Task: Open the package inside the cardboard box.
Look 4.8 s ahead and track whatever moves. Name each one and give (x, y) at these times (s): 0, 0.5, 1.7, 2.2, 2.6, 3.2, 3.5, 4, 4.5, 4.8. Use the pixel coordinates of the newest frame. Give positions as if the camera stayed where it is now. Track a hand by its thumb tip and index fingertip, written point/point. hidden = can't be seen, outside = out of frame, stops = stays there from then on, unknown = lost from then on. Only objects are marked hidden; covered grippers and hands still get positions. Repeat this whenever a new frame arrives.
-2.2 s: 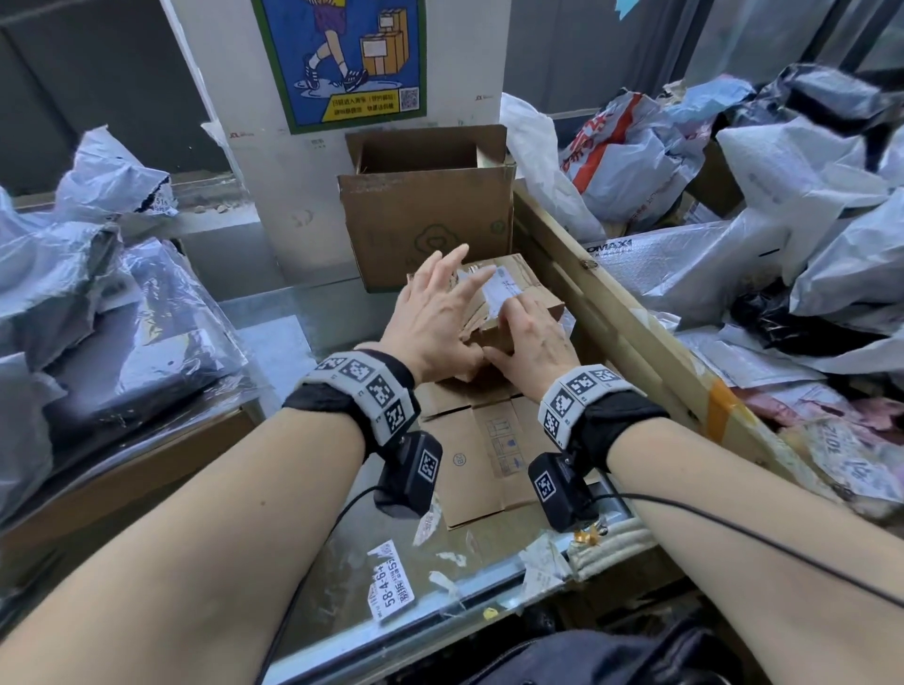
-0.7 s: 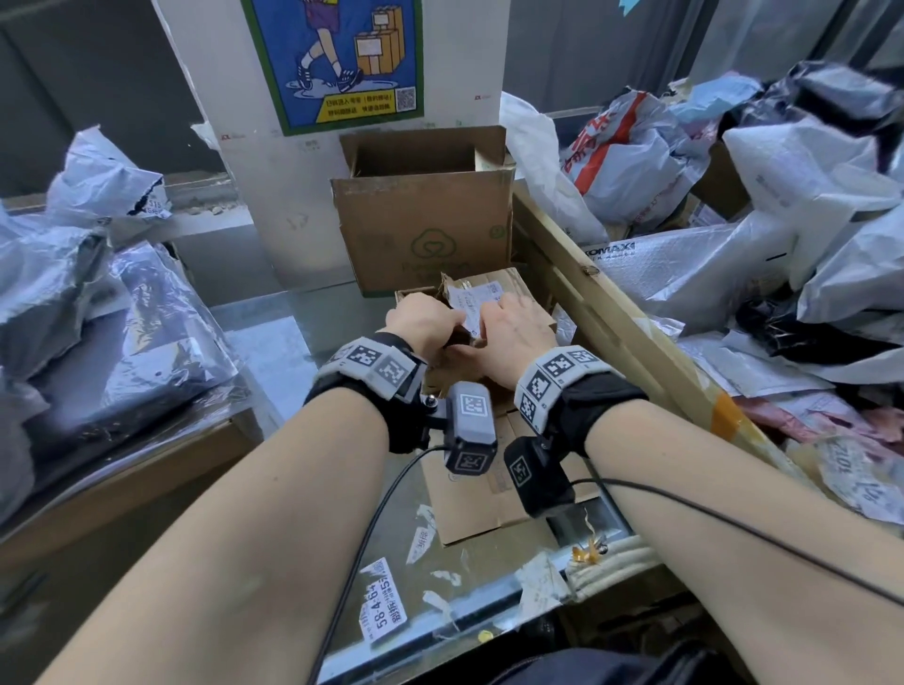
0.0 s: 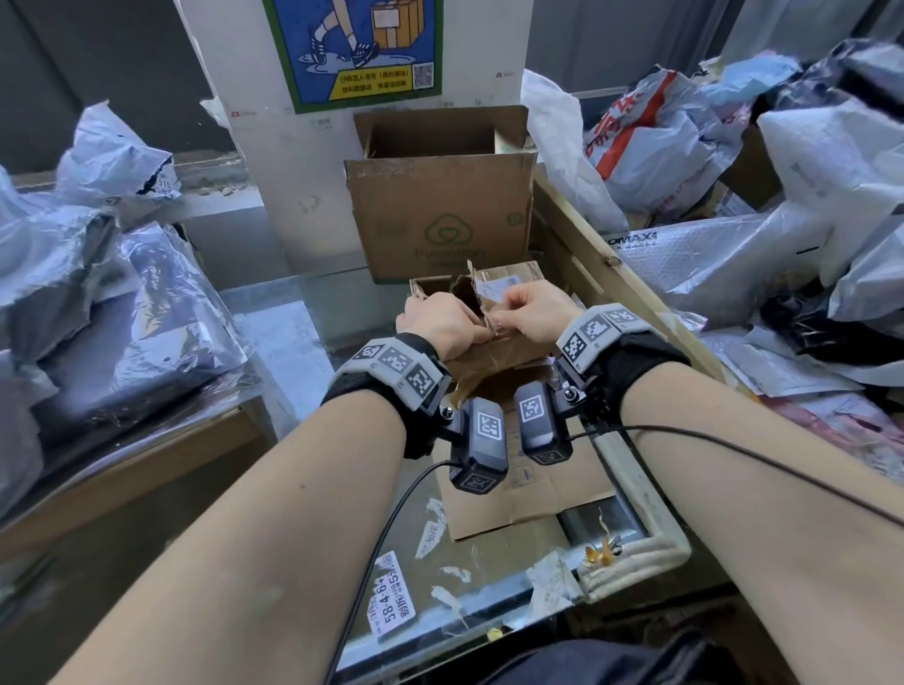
small torn cardboard box with white label: (483, 311) (482, 313) (496, 312) (514, 327) (500, 340) (510, 347) (519, 347) (521, 347) (515, 338) (522, 339)
left hand: (500, 325)/(485, 331) (496, 325)/(477, 329) (497, 314)/(481, 303) (497, 308)/(498, 305) (489, 323)/(480, 321) (505, 327)/(495, 328) (513, 323)/(502, 327) (514, 315)/(501, 322) (495, 315)/(486, 321) (502, 321)/(494, 318)
right hand: (490, 321)/(506, 327) (483, 313)/(502, 330) (499, 310)/(523, 324) (503, 308)/(531, 333) (510, 310)/(540, 335) (517, 337)/(534, 349) (525, 337)/(533, 348) (532, 324)/(540, 337) (547, 309)/(557, 326) (565, 314)/(568, 318)

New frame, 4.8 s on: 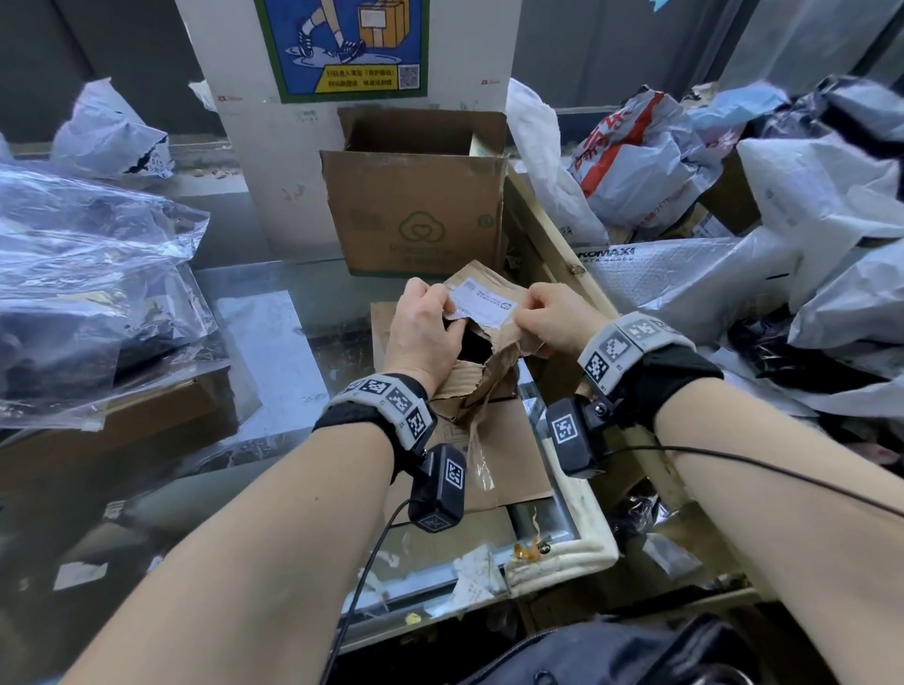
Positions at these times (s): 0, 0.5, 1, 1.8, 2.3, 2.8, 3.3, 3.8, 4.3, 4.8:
small torn cardboard box with white label: (476, 336) (474, 326) (479, 325) (494, 308) (504, 313) (502, 325) (499, 314) (506, 318) (507, 319) (479, 331)
left hand: (459, 318)/(451, 314) (504, 371)/(479, 315) (493, 371)/(476, 332) (492, 303)/(501, 266) (513, 316)/(510, 283) (519, 340)/(512, 269) (508, 343)/(523, 278) (509, 345)/(499, 265) (505, 353)/(508, 280) (463, 357)/(475, 265)
right hand: (519, 316)/(521, 319) (509, 330)/(529, 338) (534, 352)/(553, 351) (542, 279)/(580, 273) (551, 303)/(543, 292) (537, 256)/(537, 281) (528, 283)/(529, 280) (522, 302)/(559, 271) (510, 297)/(537, 307) (505, 295)/(499, 299)

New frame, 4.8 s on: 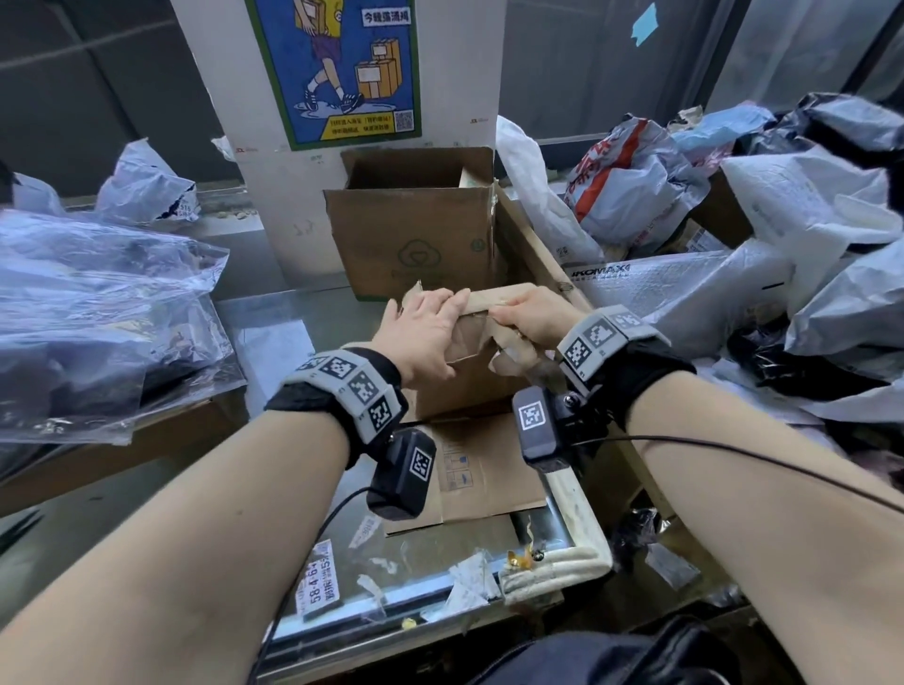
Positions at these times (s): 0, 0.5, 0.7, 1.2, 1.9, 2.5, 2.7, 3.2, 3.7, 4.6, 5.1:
left hand: (454, 371)/(463, 286) (457, 375)/(450, 287) (461, 374)/(448, 286) (456, 371)/(446, 287) (458, 368)/(447, 286) (457, 377)/(460, 297) (457, 381)/(462, 302) (458, 382)/(467, 300) (449, 382)/(466, 299) (448, 386)/(465, 305) (499, 405)/(482, 289)
right hand: (491, 312)/(488, 316) (478, 307)/(475, 321) (480, 306)/(478, 325) (483, 305)/(477, 319) (488, 305)/(480, 313) (483, 293)/(516, 315) (478, 303)/(503, 326) (502, 311)/(505, 326) (512, 315)/(517, 328) (530, 276)/(557, 301) (501, 318)/(523, 328)

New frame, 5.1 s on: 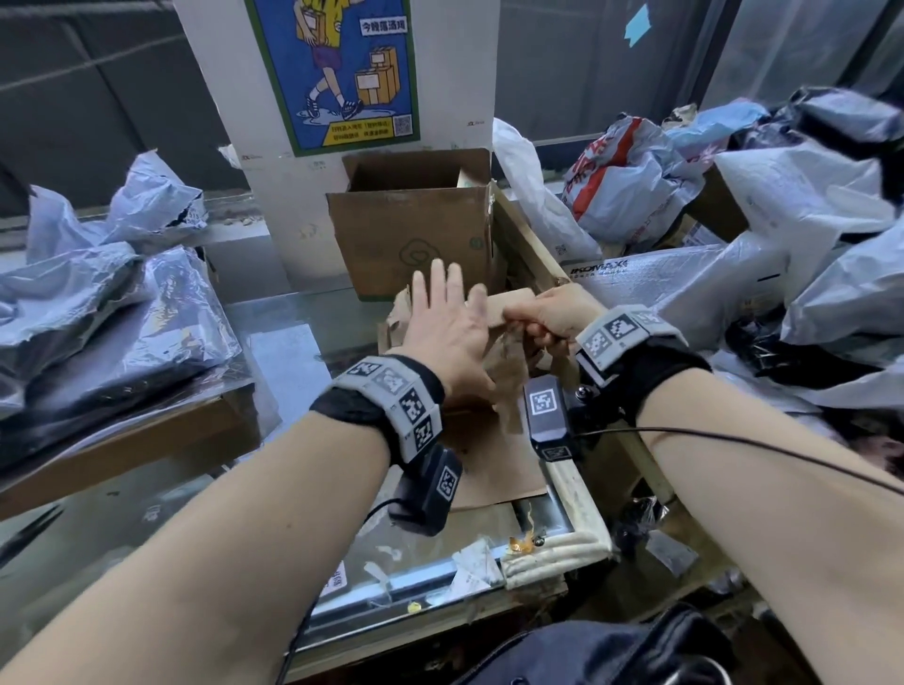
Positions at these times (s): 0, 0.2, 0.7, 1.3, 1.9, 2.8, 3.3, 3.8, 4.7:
small torn cardboard box with white label: (480, 339) (474, 343) (465, 346) (470, 351) (450, 335) (465, 309) (466, 314) (475, 312) (492, 311)
left hand: (498, 395)/(480, 284) (494, 401)/(496, 286) (479, 385)/(484, 286) (480, 387)/(479, 290) (476, 369)/(444, 266) (493, 340)/(473, 310) (470, 296)/(463, 280) (503, 281)/(474, 277) (525, 305)/(490, 288)
right hand: (499, 311)/(520, 320) (501, 314)/(522, 326) (509, 324)/(526, 339) (504, 309)/(525, 339) (498, 301)/(519, 316) (481, 312)/(500, 322) (489, 334)/(507, 343) (478, 326)/(514, 327) (539, 316)/(535, 316)

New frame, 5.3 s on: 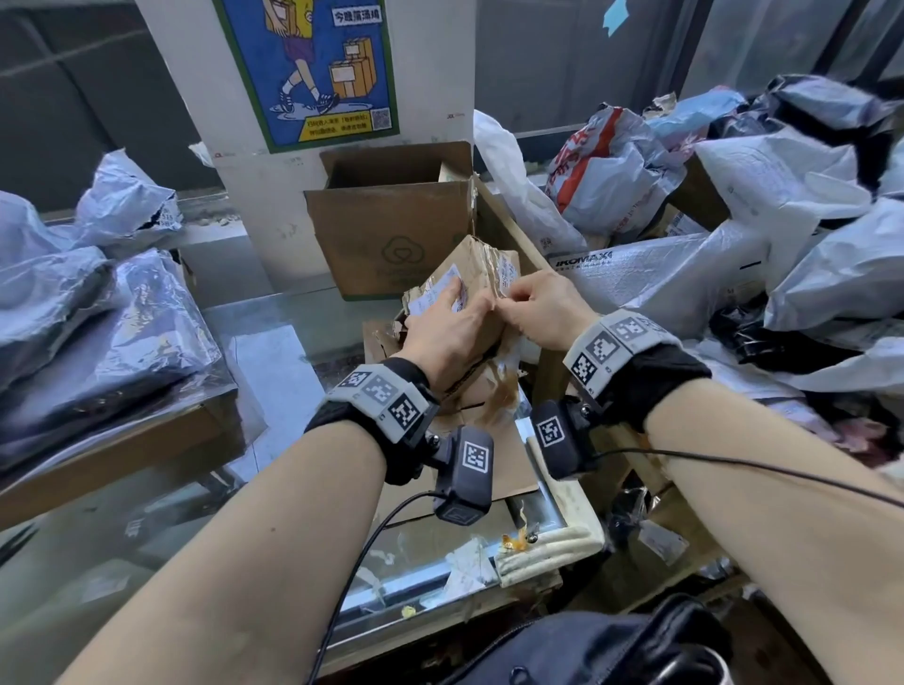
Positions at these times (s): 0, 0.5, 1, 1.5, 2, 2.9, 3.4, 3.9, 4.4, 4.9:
small torn cardboard box with white label: (463, 304) (467, 306) (451, 309) (444, 313) (446, 293) (446, 295) (441, 298) (445, 301) (457, 290) (464, 291)
left hand: (491, 292)/(460, 278) (485, 285)/(460, 278) (449, 275)/(437, 272) (433, 263)/(425, 277) (472, 314)/(449, 295) (462, 300)/(457, 307) (439, 300)/(436, 301) (452, 272)/(454, 282) (465, 278)/(464, 266) (476, 282)/(479, 273)
right hand: (486, 303)/(521, 332) (480, 306)/(513, 323) (459, 293)/(501, 322) (478, 330)/(485, 335) (476, 297)/(502, 308) (474, 304)/(503, 312) (468, 306)/(493, 314) (471, 304)/(501, 309) (480, 285)/(492, 298) (487, 299)/(494, 292)

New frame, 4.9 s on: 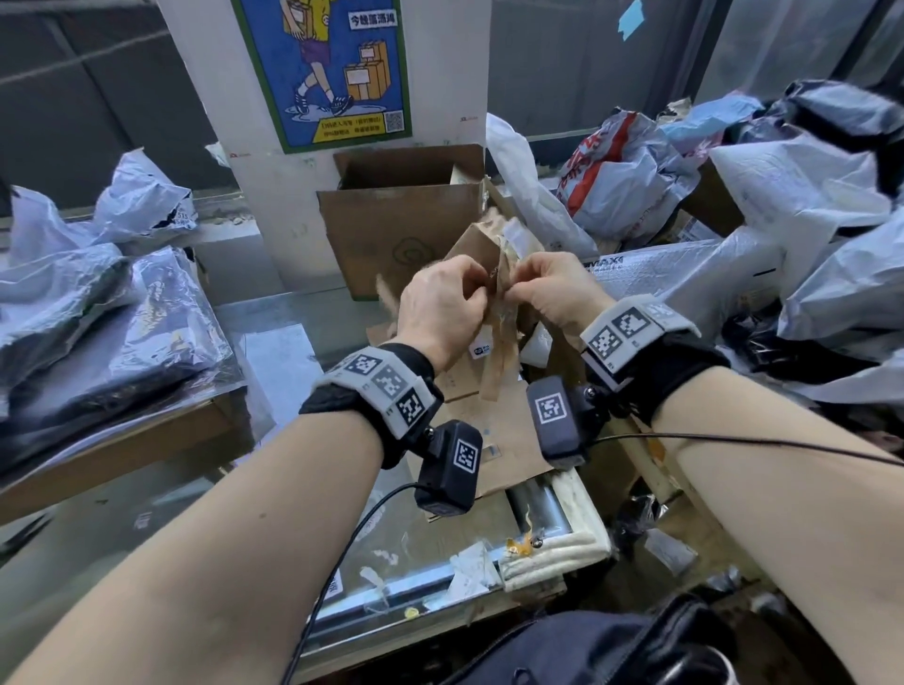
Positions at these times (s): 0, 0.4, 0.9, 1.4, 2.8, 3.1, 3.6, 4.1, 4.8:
small torn cardboard box with white label: (473, 294) (469, 297) (466, 304) (464, 307) (443, 321) (450, 324) (453, 323) (446, 323) (441, 330)
left hand: (486, 285)/(489, 275) (478, 291)/(480, 289) (484, 309)/(483, 309) (492, 301)/(484, 309) (450, 325)/(446, 328) (465, 329)/(447, 331) (459, 273)/(445, 301) (439, 278)/(429, 306) (436, 282)/(427, 307)
right hand: (496, 301)/(503, 295) (460, 300)/(503, 297) (471, 299)/(512, 297) (474, 292)/(503, 308) (458, 310)/(465, 323) (467, 310)/(479, 322) (461, 327)/(465, 341) (462, 326)/(462, 340) (444, 321)/(487, 325)

